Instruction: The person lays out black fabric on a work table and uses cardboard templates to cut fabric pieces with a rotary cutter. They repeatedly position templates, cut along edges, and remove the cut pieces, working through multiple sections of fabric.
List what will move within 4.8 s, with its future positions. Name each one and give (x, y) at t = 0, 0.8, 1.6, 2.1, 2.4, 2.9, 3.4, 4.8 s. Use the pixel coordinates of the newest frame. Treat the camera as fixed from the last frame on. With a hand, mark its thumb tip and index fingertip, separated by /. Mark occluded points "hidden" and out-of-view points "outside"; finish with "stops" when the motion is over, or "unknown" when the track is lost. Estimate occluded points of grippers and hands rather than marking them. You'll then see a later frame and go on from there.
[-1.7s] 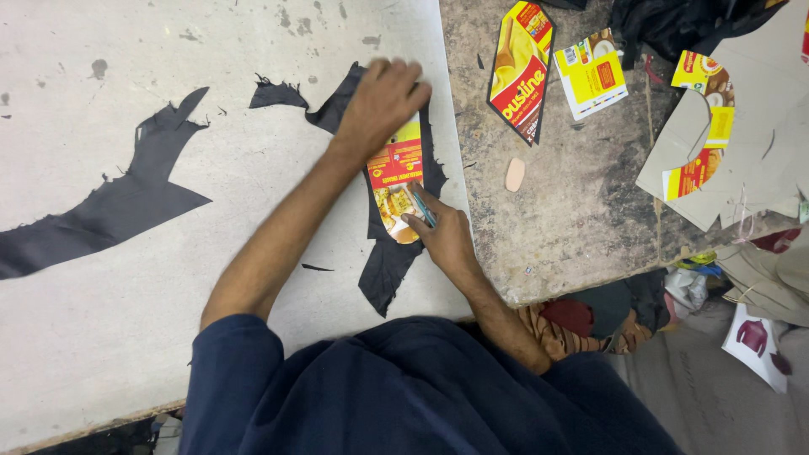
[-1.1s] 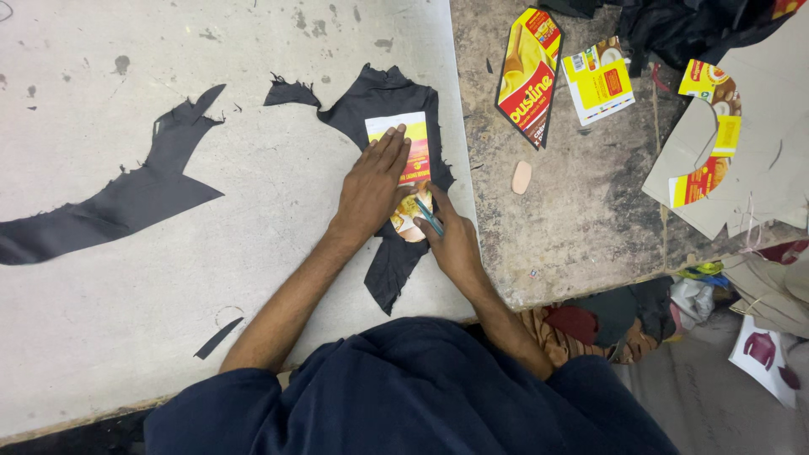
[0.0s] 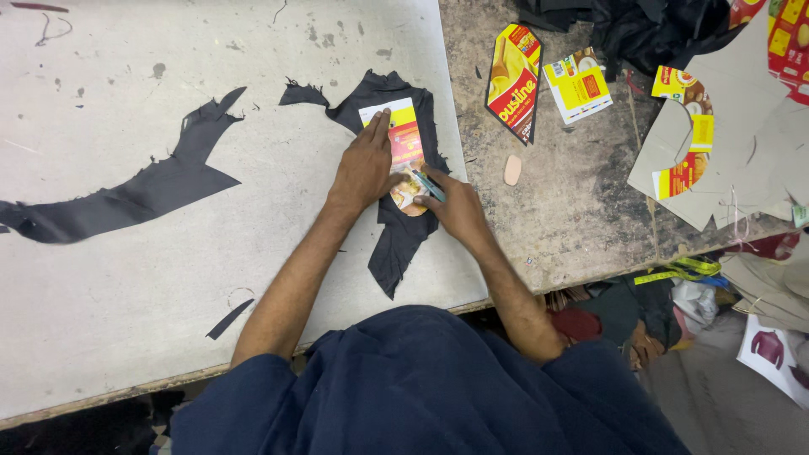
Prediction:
teal cutter: (427, 185) (421, 114) (447, 233) (370, 123) (373, 130) (398, 218) (414, 201) (397, 97)
left hand: (400, 178)/(381, 133) (415, 205)/(411, 115) (406, 195)/(409, 98) (412, 126)/(412, 101) (418, 133)/(423, 106) (406, 164)/(442, 96) (385, 181)/(391, 93) (375, 180)/(364, 116)
right hand: (421, 197)/(430, 168) (417, 113)/(418, 95) (436, 231)/(437, 213) (383, 125)/(385, 106) (393, 139)/(392, 125) (404, 224)/(399, 207) (434, 183)/(404, 188) (419, 92)/(402, 87)

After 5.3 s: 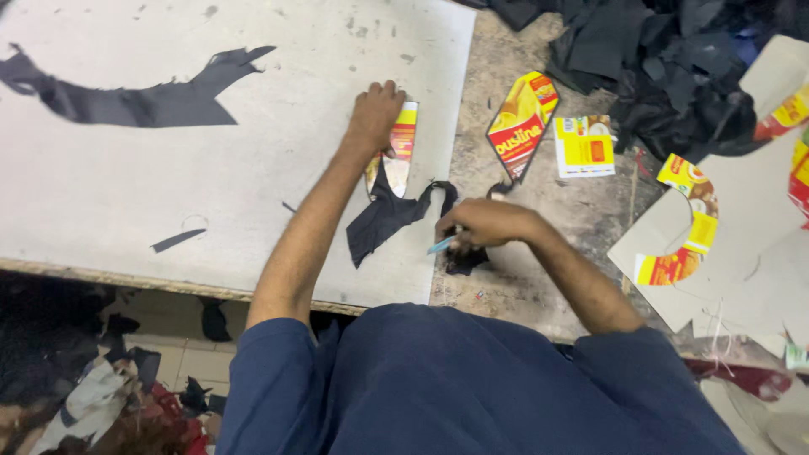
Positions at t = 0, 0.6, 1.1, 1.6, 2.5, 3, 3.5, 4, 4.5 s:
round-ended yellow and red cardboard template: (396, 148) (467, 130) (491, 109) stops
teal cutter: (442, 244) (545, 244) (570, 232) (588, 258) stops
ragged black fabric scrap: (423, 217) (425, 226) (426, 223) (220, 273) hidden hidden hidden hidden hidden
black fabric piece with grey-blue back: hidden hidden hidden hidden hidden hidden hidden (609, 67) (630, 56)
left hand: (391, 152)/(402, 94) (471, 111)/(488, 87) (407, 224)/(403, 202) (169, 350)/(166, 361) (169, 194)/(100, 158) (336, 257)/(324, 210) (392, 287)/(386, 265) (441, 140)/(428, 80) (424, 122)/(400, 45)
right hand: (457, 244)/(445, 240) (538, 255)/(538, 241) (534, 252)/(554, 230) (386, 269)/(381, 242) (231, 154)/(193, 134) (584, 423)/(618, 419) (591, 214)/(600, 192) (602, 44)/(632, 7) (634, 42)/(677, 5)

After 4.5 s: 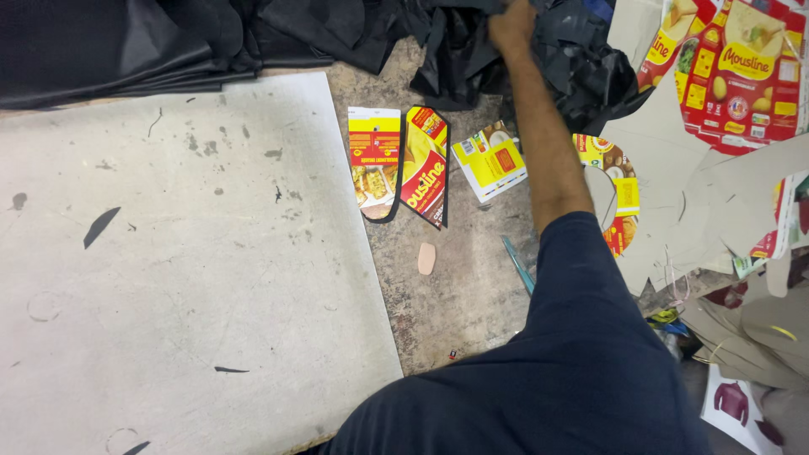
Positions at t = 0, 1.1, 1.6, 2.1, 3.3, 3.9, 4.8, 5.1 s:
black fabric piece with grey-blue back: (487, 38) hidden hidden (201, 291) outside outside outside outside
left hand: (279, 284)/(203, 236) (303, 300)/(169, 233) outside (53, 330)/(63, 301) outside outside outside outside

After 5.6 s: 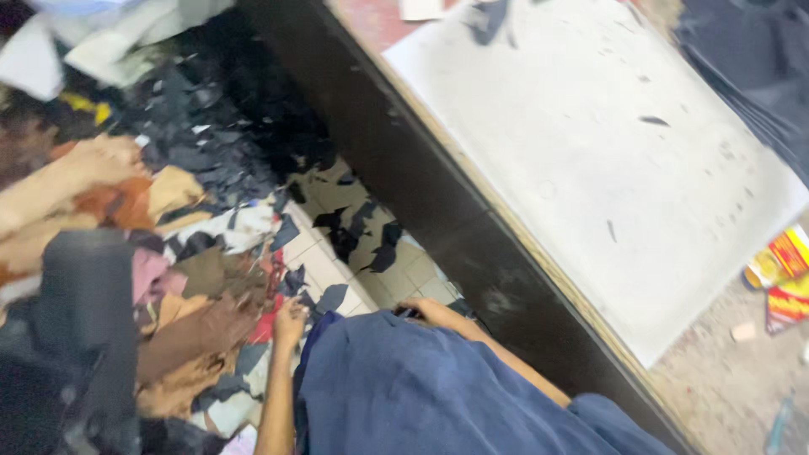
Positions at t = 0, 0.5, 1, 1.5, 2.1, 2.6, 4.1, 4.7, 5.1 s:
small curled black fabric scrap: (488, 19) (488, 19) (476, 77) hidden hidden hidden hidden hidden hidden
large irregular black fabric piece: hidden hidden hidden hidden (796, 81) (625, 247) (594, 191) (723, 184) (561, 164)
left hand: (318, 296)/(312, 280) (433, 188)/(440, 181) (441, 79)/(448, 60) (599, 93)/(614, 87) (781, 100)/(788, 102) (651, 180)/(642, 187) (590, 223)/(590, 232) (629, 66)/(623, 60) (484, 102)/(473, 78)
right hand: (402, 320)/(391, 307) (470, 175)/(471, 148) (487, 99)/(480, 88) outside (686, 323)/(701, 309) (720, 286)/(712, 264) (652, 234)/(639, 230) outside (659, 273)/(708, 268)

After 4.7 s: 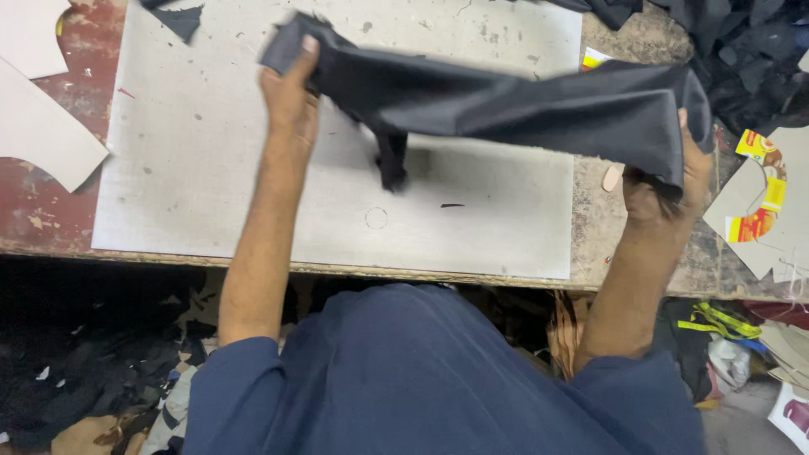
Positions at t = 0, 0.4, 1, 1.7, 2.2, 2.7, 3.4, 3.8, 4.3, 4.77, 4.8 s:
large irregular black fabric piece: (487, 101) (356, 160) (348, 183) (350, 185) (354, 189) (350, 190) (373, 186) (368, 174) stops
large pale cardboard template: (765, 209) (765, 209) (765, 209) (765, 209) (765, 209) (765, 209) (765, 209) (765, 209) (765, 209) (782, 225) (781, 223)
left hand: (313, 54)/(305, 43) (230, 178)/(195, 165) (406, 261)/(412, 224) (355, 273)/(357, 265) (305, 178)/(288, 136) (227, 127)/(189, 108) (259, 96)/(247, 87) (283, 100)/(247, 64) (276, 144)/(240, 116) (377, 165)/(332, 128) (397, 173)/(356, 134)
right hand: (676, 121)/(670, 102) (508, 186)/(538, 151) (393, 238)/(389, 202) (354, 211)/(382, 170) (352, 247)/(346, 205) (501, 193)/(518, 191) (539, 166)/(547, 167) (512, 158)/(543, 140) (503, 186)/(526, 154) (731, 239)/(769, 252) (737, 240)/(778, 258)

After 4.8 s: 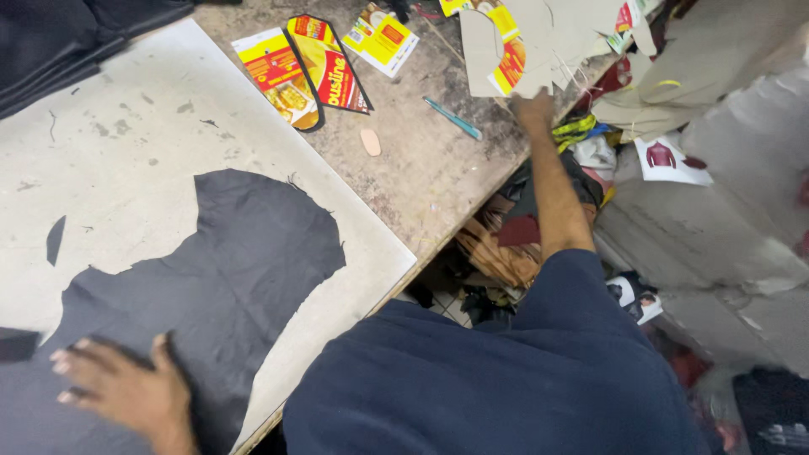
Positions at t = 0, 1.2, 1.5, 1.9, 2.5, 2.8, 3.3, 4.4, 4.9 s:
large irregular black fabric piece: (180, 322) (180, 322) (180, 322) (180, 322) (144, 355) (122, 364) (106, 380) stops
large pale cardboard template: (512, 48) (468, 94) (226, 229) (139, 379) (173, 334) (168, 335) (76, 424) (82, 418) (101, 402)
left hand: (163, 334)/(80, 343) (364, 298)/(332, 252) (250, 289)/(230, 264) (72, 453)/(52, 437) outside outside outside outside (124, 440)/(132, 373)
right hand: (500, 87)/(538, 72) (466, 99)/(464, 88) (299, 292)/(294, 268) (290, 304)/(312, 260) (281, 287)/(289, 247) (276, 293)/(269, 275) (232, 339)/(226, 313) (249, 336)/(234, 310) (249, 339)/(236, 311)

